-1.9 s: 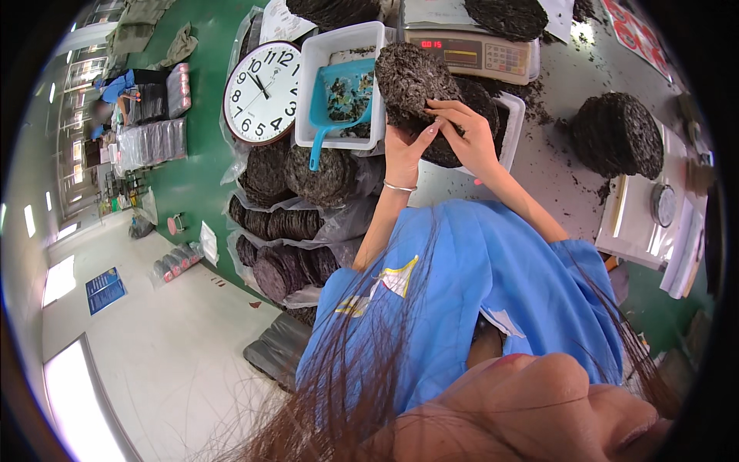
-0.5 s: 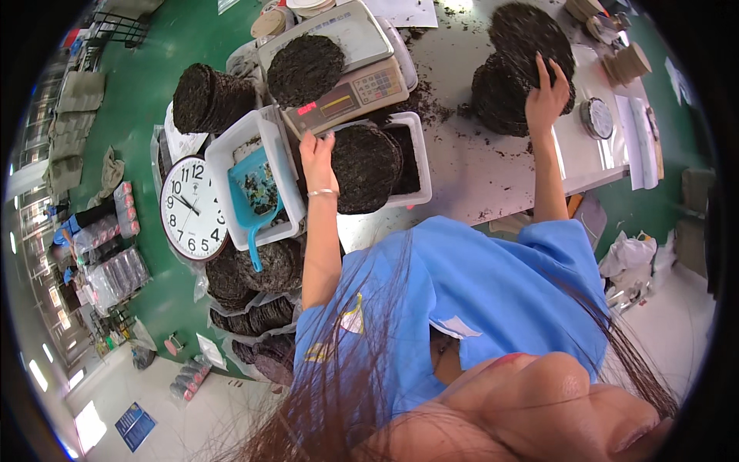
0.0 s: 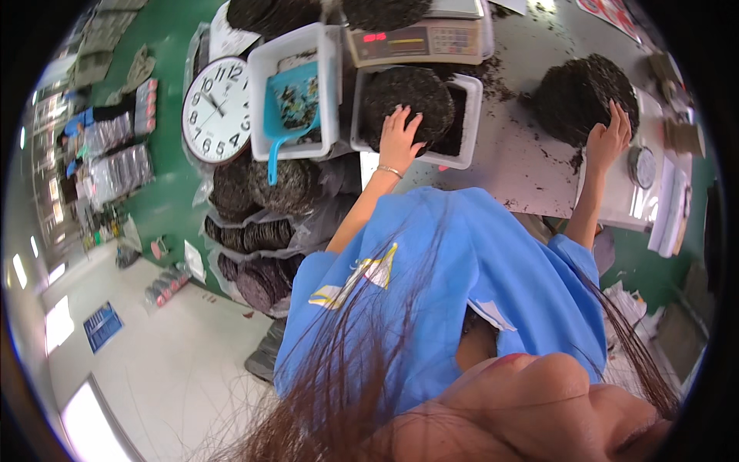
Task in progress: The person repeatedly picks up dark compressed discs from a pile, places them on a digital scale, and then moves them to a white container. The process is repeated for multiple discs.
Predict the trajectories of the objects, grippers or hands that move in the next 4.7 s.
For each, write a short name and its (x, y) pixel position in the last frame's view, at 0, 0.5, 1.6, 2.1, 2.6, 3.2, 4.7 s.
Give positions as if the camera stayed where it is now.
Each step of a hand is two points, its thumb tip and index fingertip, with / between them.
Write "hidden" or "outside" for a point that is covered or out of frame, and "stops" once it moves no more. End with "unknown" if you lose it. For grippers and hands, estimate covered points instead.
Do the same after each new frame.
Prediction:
dark seaweed disc: (387, 10) (387, 10) (387, 10) (387, 10) (579, 23) (611, 96) (611, 98)
dark seaweed disc: (410, 106) (339, 91) (345, 94) hidden hidden hidden hidden
dark seaweed disc: hidden (407, 113) (419, 60) (356, 53) (384, 8) (388, 8) (564, 181)
left hand: (423, 145)/(421, 116) (322, 113)/(327, 113) (321, 113)/(329, 97) (327, 83)/(327, 69) (363, 35)/(343, 39) (427, 147)/(419, 114) (408, 135)/(415, 114)
right hand: (606, 124)/(611, 99) (435, 132)/(431, 109) (475, 63)/(467, 59) (417, 20)/outside (584, 75)/(587, 46) (591, 111)/(598, 87) (538, 196)/(542, 192)

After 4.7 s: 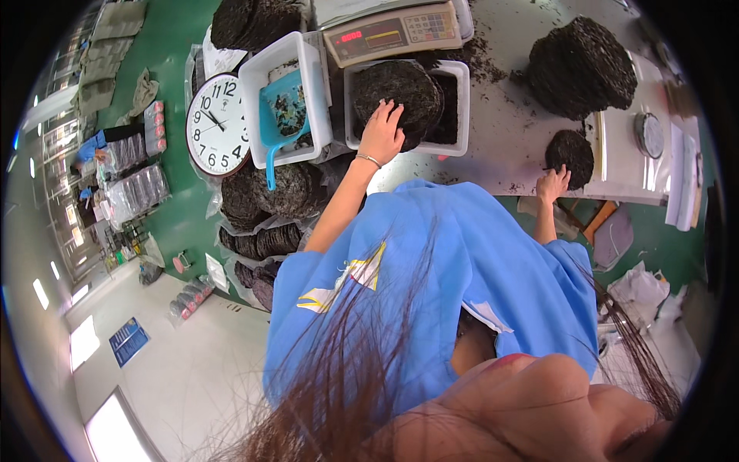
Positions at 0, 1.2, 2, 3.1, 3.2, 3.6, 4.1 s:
dark seaweed disc: (396, 102) (366, 66) outside outside outside outside outside
dark seaweed disc: hidden hidden (394, 104) (347, 90) (333, 92) (362, 77) (342, 1)
dark seaweed disc: hidden hidden hidden (406, 40) (422, 30) hidden hidden
left hand: (398, 128)/(402, 107) (334, 106)/(342, 82) (403, 119)/(400, 104) (337, 119)/(323, 104) (328, 121)/(311, 109) (337, 107)/(323, 92) (314, 26)/(316, 26)
right hand: (545, 177)/(548, 172) (432, 37)/(428, 40) (437, 82)/(439, 69) (458, 41)/(445, 42) (484, 34)/(468, 33) (411, 39)/(410, 35) (479, 29)/(457, 3)

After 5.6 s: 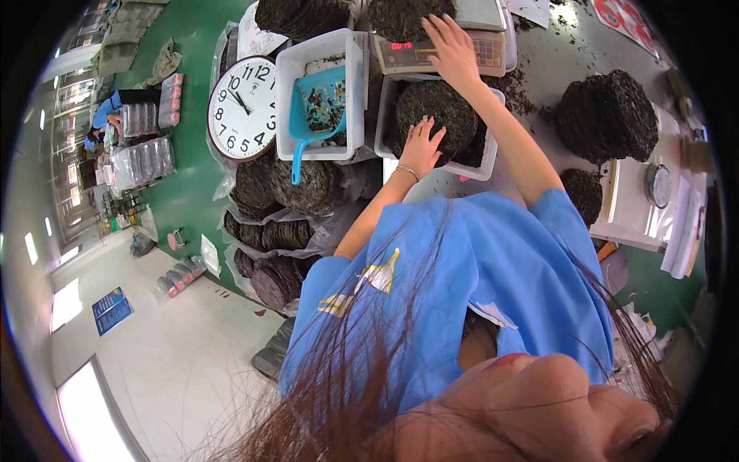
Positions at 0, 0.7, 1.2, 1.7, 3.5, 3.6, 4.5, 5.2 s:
dark seaweed disc: (410, 16) (637, 189) (572, 200) stops
dark seaweed disc: (436, 119) (438, 118) (419, 90) (354, 106) (376, 103) (379, 103) (348, 126) hidden
dark seaweed disc: hidden hidden (442, 125) (432, 122) (452, 16) (452, 16) (447, 1) (242, 164)
left hand: (439, 152)/(444, 130) (436, 152)/(442, 130) (403, 121)/(402, 108) (343, 129)/(334, 116) (338, 124)/(352, 109) (339, 126)/(354, 111) (338, 150)/(328, 138) (257, 186)/(258, 170)
right hand: (433, 49)/(424, 23) (601, 205)/(626, 202) (483, 154)/(495, 133) (450, 133)/(448, 122) (457, 124)/(480, 115) (457, 124)/(479, 116) (471, 30)/(459, 4) (290, 155)/(250, 162)

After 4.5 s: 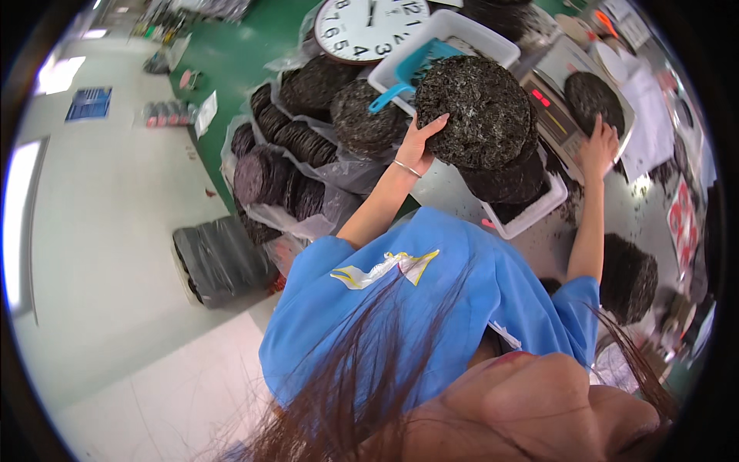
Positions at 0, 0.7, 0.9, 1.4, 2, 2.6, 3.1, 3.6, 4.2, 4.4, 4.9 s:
dark seaweed disc: (593, 104) (356, 60) (371, 27) outside outside outside stops
short stack of purplish seaweed discs: (506, 173) (506, 173) (506, 173) (506, 173) (498, 188) (505, 174) (505, 166) (504, 157) (528, 175) (524, 175) (448, 170)
left hand: (440, 120)/(435, 104) (332, 86)/(342, 76) (345, 48)/(342, 41) outside outside (460, 148)/(466, 141) (473, 193)/(495, 174) (456, 152)/(454, 139) (487, 174)/(485, 166) (492, 177)/(488, 167) (414, 188)/(397, 152)
right hand: (588, 135)/(598, 113) (399, 88)/(363, 63) (423, 71)/(406, 33) (535, 202)/(542, 188) (503, 209)/(504, 220) (520, 191)/(513, 198) (523, 186)/(517, 189) (522, 196)/(549, 200) (502, 216)/(503, 199) (498, 219)/(501, 200) (528, 184)/(541, 169)

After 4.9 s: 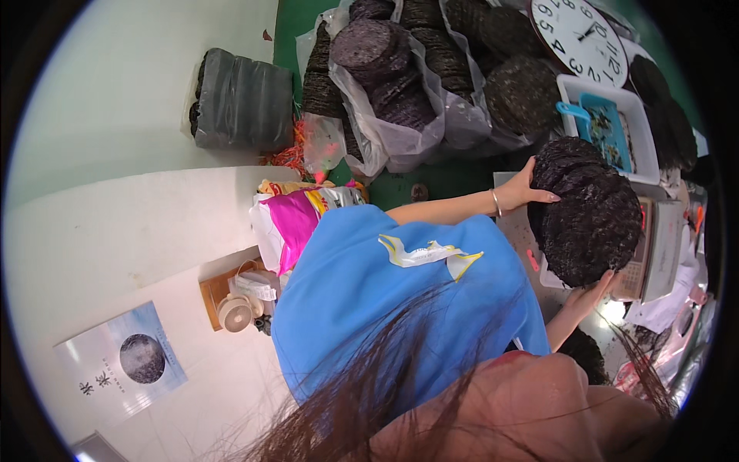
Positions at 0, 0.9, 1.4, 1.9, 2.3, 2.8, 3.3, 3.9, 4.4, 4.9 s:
short stack of purplish seaweed discs: (585, 214) (501, 40) (650, 43) (658, 78) stops
tall stack of dark seaweed discs: (322, 81) (322, 81) (322, 81) (322, 81) (322, 81) (322, 81) (337, 72) (346, 75) (331, 85) (279, 79)
left hand: (554, 200)/(547, 152) (336, 86)/(335, 83) (309, 159)/(304, 157) (351, 196)/(344, 195) (341, 188)/(332, 187) (326, 113)/(332, 134) (325, 100)/(336, 123) (330, 98)/(342, 118) (319, 125)/(335, 121) (266, 149)/(279, 139)
right hand: (609, 270)/(614, 263) (542, 59)/(538, 59) unknown

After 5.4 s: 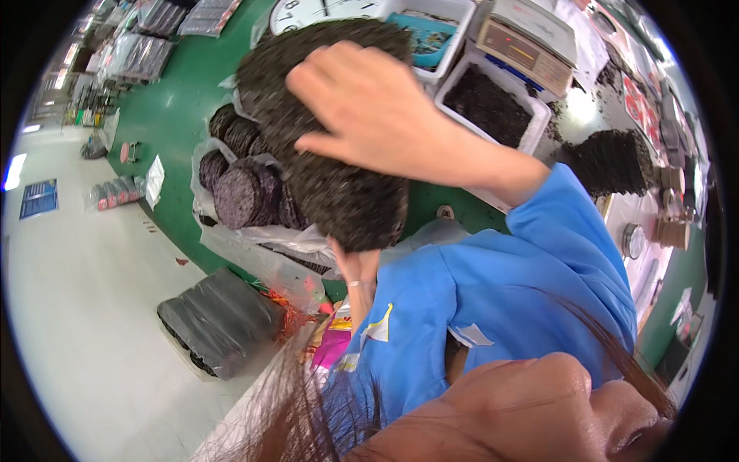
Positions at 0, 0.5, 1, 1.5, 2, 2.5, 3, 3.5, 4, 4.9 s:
tall stack of dark seaweed discs: (335, 139) (516, 63) (522, 83) (538, 66) stops
dark seaweed disc: hidden hidden (536, 75) (540, 62) (540, 9) outside outside hidden hidden hidden
dark seaweed disc: hidden hidden hidden hidden (541, 64) (538, 62) (590, 35) (560, 33) (572, 26) (567, 46)
left hand: (329, 240)/(344, 209) (448, 101)/(473, 100) (460, 85)/(464, 97) (541, 103)/(546, 72) (522, 16)/(515, 16) outside outside (549, 107)/(551, 74) (513, 96)/(519, 74) (494, 82)/(504, 60)
right hand: (306, 144)/(306, 89) (526, 38)/(546, 17) (506, 80)/(519, 55) (559, 101)/(572, 100) (545, 90)/(558, 73) (540, 100)/(537, 85) (619, 60)/(611, 56) (584, 54)/(587, 60) (538, 94)/(555, 78) (559, 67)/(562, 45)

